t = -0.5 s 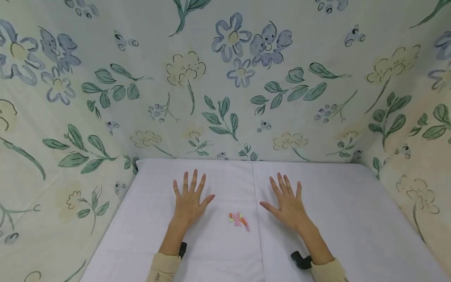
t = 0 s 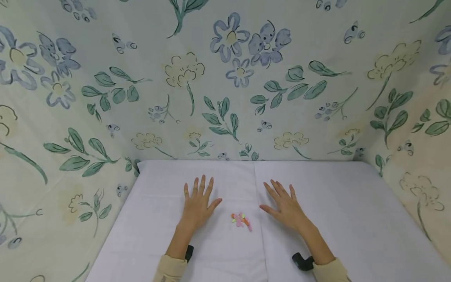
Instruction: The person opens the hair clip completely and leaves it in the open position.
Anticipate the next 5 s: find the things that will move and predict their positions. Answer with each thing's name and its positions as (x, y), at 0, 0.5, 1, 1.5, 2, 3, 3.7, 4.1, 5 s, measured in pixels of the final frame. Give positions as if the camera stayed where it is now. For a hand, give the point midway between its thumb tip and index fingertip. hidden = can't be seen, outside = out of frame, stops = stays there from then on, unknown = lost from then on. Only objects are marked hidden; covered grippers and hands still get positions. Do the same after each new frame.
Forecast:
light green hair clip: (238, 218) (238, 218) (238, 218) (238, 218) (240, 217) (239, 218) (242, 208) (241, 205) (240, 201)
left hand: (220, 190) (225, 203) (231, 208) (237, 216) (239, 217) (239, 219) (242, 212) (240, 206) (239, 201)
right hand: (266, 196) (258, 202) (254, 209) (251, 215) (246, 218) (246, 217) (250, 205) stops

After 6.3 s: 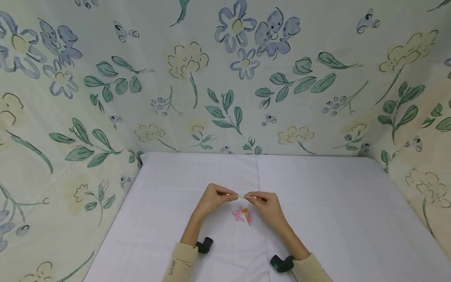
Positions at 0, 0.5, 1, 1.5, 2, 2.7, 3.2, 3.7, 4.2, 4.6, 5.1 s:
light green hair clip: (241, 196) (243, 196) (242, 197) (242, 198) (245, 195) (244, 182) (243, 175) stops
left hand: (241, 197) (242, 197) (242, 197) (242, 200) (244, 195) (243, 183) (243, 175) stops
right hand: (249, 198) (250, 198) (250, 199) (250, 198) (253, 196) (251, 183) (251, 176) stops

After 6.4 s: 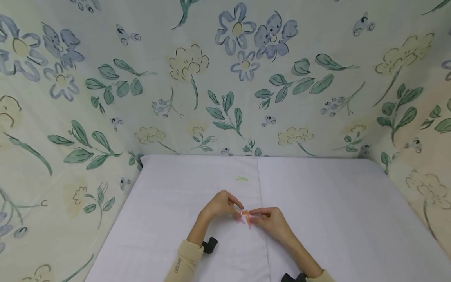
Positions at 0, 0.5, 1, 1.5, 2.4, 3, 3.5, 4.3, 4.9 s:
pink hair clip: (250, 216) (249, 216) (250, 214) (250, 211) (248, 206) (243, 200) stops
left hand: (244, 214) (245, 217) (249, 217) (250, 214) (246, 206) (242, 201) (246, 202) (246, 201) (246, 198)
right hand: (253, 218) (254, 218) (256, 216) (260, 214) (257, 208) (249, 202) (252, 202) stops

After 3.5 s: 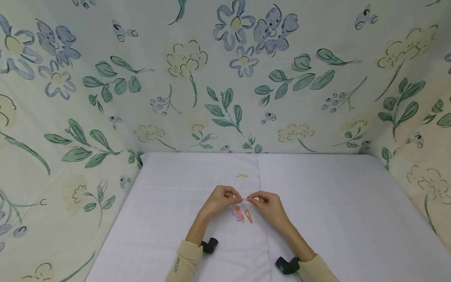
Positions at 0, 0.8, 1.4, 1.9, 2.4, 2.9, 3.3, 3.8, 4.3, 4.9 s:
pink hair clip: (245, 199) (245, 198) (244, 196) (245, 183) (245, 180) (242, 181) stops
left hand: (245, 200) (246, 199) (246, 196) (246, 184) (246, 182) (242, 182) stops
right hand: (251, 200) (253, 199) (252, 197) (252, 186) (252, 182) stops

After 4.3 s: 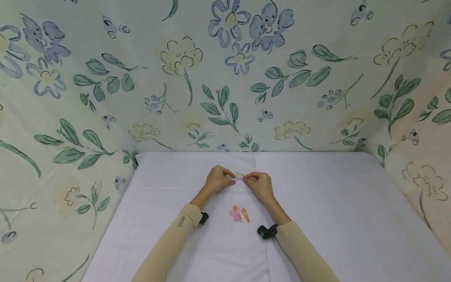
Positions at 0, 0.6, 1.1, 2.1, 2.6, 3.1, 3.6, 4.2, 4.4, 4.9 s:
orange hair clip: (235, 210) (235, 210) (235, 210) (235, 210) (237, 212) (237, 213) (236, 212) (238, 203) (239, 200) (242, 195)
left hand: (238, 181) (237, 180) (236, 180) (236, 207) (238, 215) (239, 215) (235, 209) (237, 203) (238, 199) (241, 195)
right hand: (248, 179) (248, 178) (248, 180) (248, 210) (243, 214) (244, 215) (243, 216) (247, 206) (248, 203) (251, 197)

